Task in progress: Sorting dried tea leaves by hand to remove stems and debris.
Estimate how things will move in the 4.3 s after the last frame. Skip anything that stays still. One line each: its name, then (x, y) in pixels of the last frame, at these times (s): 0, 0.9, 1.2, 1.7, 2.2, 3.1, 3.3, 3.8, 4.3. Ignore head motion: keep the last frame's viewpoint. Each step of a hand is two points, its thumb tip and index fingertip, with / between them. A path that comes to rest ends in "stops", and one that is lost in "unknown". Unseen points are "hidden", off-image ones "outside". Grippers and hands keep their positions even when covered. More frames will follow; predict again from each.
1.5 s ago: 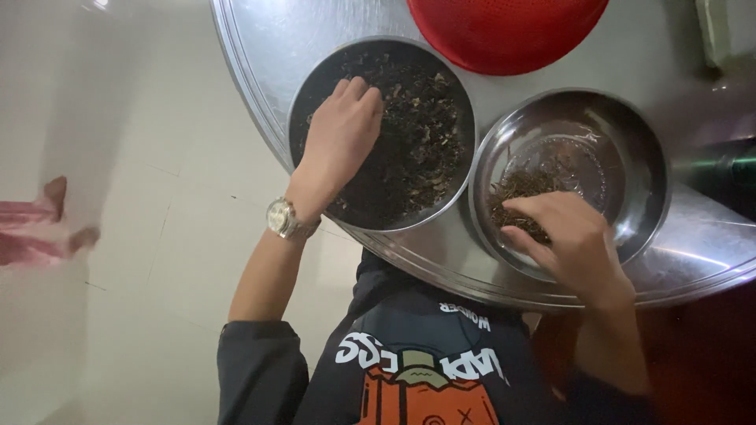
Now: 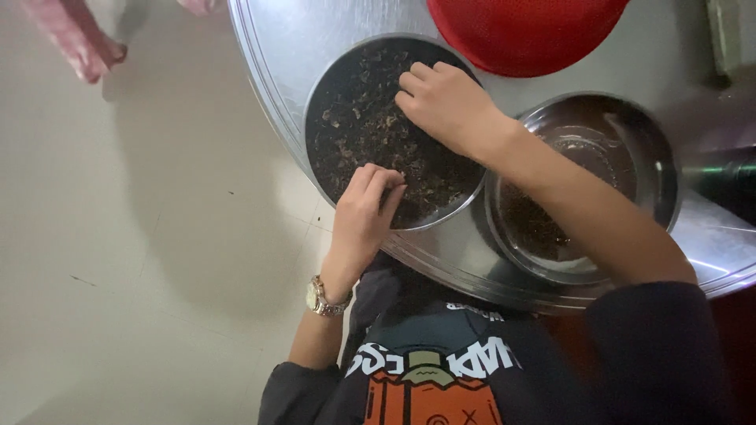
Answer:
small tea stem: hidden hidden hidden hidden (516, 218) (556, 223) (554, 225) stops
left hand: (402, 187)/(398, 182) (382, 130)/(395, 125) (393, 116)/(398, 123) (462, 205)/(462, 203) (510, 228)/(514, 220) (394, 158)/(390, 128) (370, 150)/(367, 139) (363, 147)/(365, 141) (370, 143)/(373, 141)
right hand: (425, 102)/(418, 108) (564, 222)/(570, 219) (573, 221)/(576, 213) (484, 217)/(492, 205) (513, 223)/(515, 222) (556, 225)/(558, 222) (555, 224)/(556, 222) (554, 230)/(555, 227) (551, 232)/(553, 229)

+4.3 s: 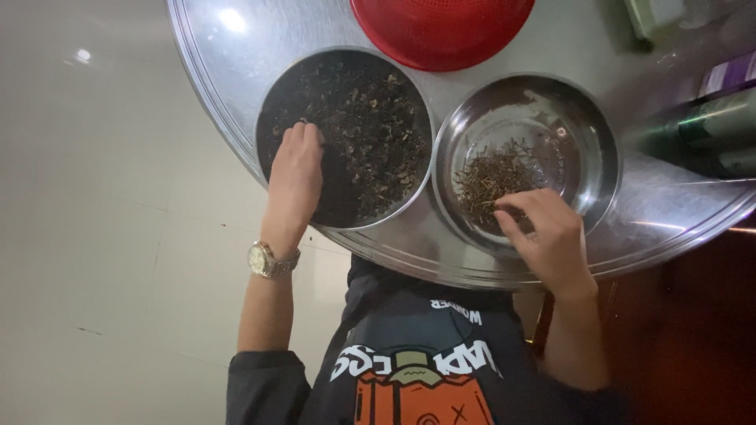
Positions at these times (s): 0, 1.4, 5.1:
left hand: (315, 153)/(317, 150) (349, 183)/(340, 170) (364, 168)/(360, 165)
right hand: (495, 211)/(497, 208) (360, 152)/(343, 134) (548, 358)/(569, 376)

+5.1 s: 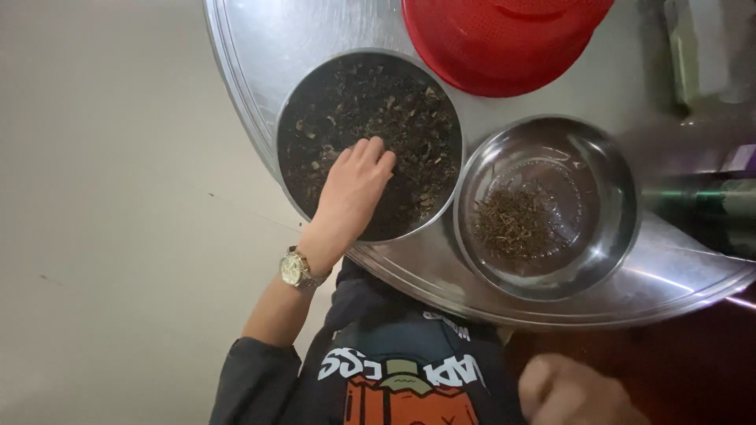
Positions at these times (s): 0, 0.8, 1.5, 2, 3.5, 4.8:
pinch of tea stems: hidden (499, 235) (517, 242) (516, 245) (508, 245) (505, 243)
left hand: (387, 174)/(384, 171) (495, 239)/(484, 237) (373, 197)/(360, 184) (420, 192)/(436, 165) (413, 187)/(415, 176) (405, 190)/(416, 179)
right hand: (562, 420)/outside (496, 240)/(498, 237) (516, 240)/(520, 243) (513, 247)/(518, 247) (504, 246)/(511, 244) (503, 246)/(507, 242)

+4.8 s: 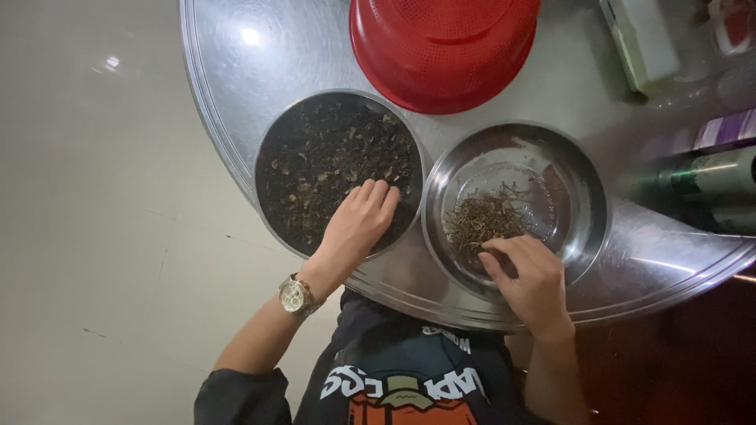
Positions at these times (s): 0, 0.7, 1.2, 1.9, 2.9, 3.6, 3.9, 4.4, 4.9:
pinch of tea stems: (481, 249) (489, 245) (498, 244) (493, 246) (489, 248) stops
left hand: (383, 211)/(390, 199) (486, 253)/(481, 247) (473, 241)/(454, 245) (348, 188)/(343, 158) (342, 188)/(336, 179) (322, 159)/(322, 149) (327, 146)/(327, 137) (326, 148)/(324, 145) (335, 170)/(329, 169)
right hand: (479, 252)/(483, 248) (485, 249)/(493, 244) (495, 244)/(501, 247) (491, 245)/(494, 250) (489, 248)/(491, 251) stops

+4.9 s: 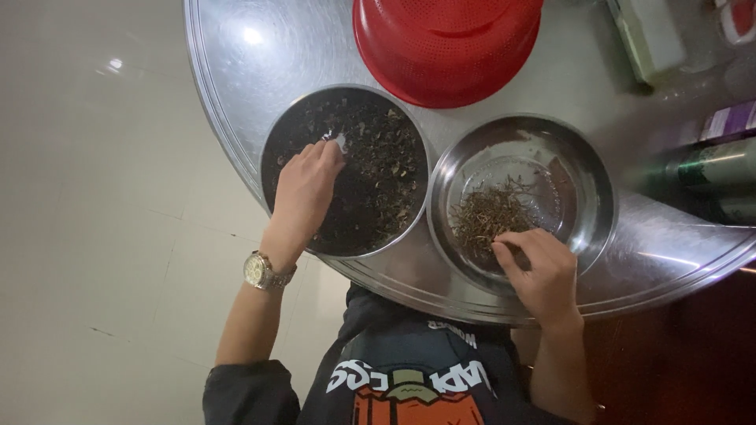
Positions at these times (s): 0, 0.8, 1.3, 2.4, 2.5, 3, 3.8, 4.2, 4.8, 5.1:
left hand: (340, 165)/(335, 164) (360, 213)/(331, 170) (335, 200)/(341, 178) (347, 154)/(340, 143) (360, 167)/(345, 143) (350, 164)/(344, 150) (312, 156)/(309, 135) (344, 215)/(327, 179) (371, 253)/(354, 256) (366, 252)/(357, 250)
right hand: (490, 240)/(495, 243) (492, 240)/(495, 243) (486, 239)/(491, 242) (446, 309)/(436, 296) (445, 292)/(443, 282) (455, 274)/(457, 266) (461, 267)/(465, 259) (465, 261)/(469, 255) (381, 166)/(386, 157) (340, 149)/(338, 135)

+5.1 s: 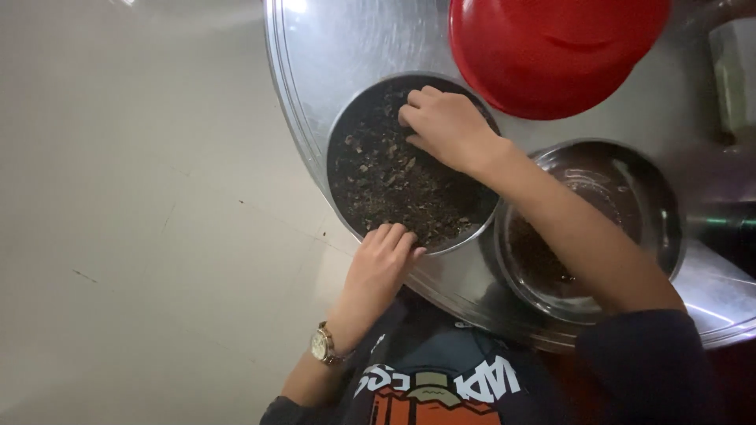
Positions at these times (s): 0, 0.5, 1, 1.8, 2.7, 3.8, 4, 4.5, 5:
small tea stem: hidden hidden hidden (439, 175) (517, 229) (588, 260) (585, 259) (580, 260) (576, 259)
left hand: (423, 250)/(412, 246) (422, 250)/(413, 241) (420, 250)/(411, 239) (418, 230)/(413, 217) (519, 232)/(513, 229) (398, 134)/(394, 131) (403, 136)/(394, 134) (405, 140)/(400, 142) (410, 137)/(400, 142)
right hand: (414, 139)/(415, 124) (412, 140)/(410, 127) (414, 138)/(414, 134) (441, 180)/(446, 175) (514, 238)/(520, 226) (584, 263)/(588, 261) (584, 262)/(587, 261) (578, 263)/(584, 262) (572, 260)/(578, 259)

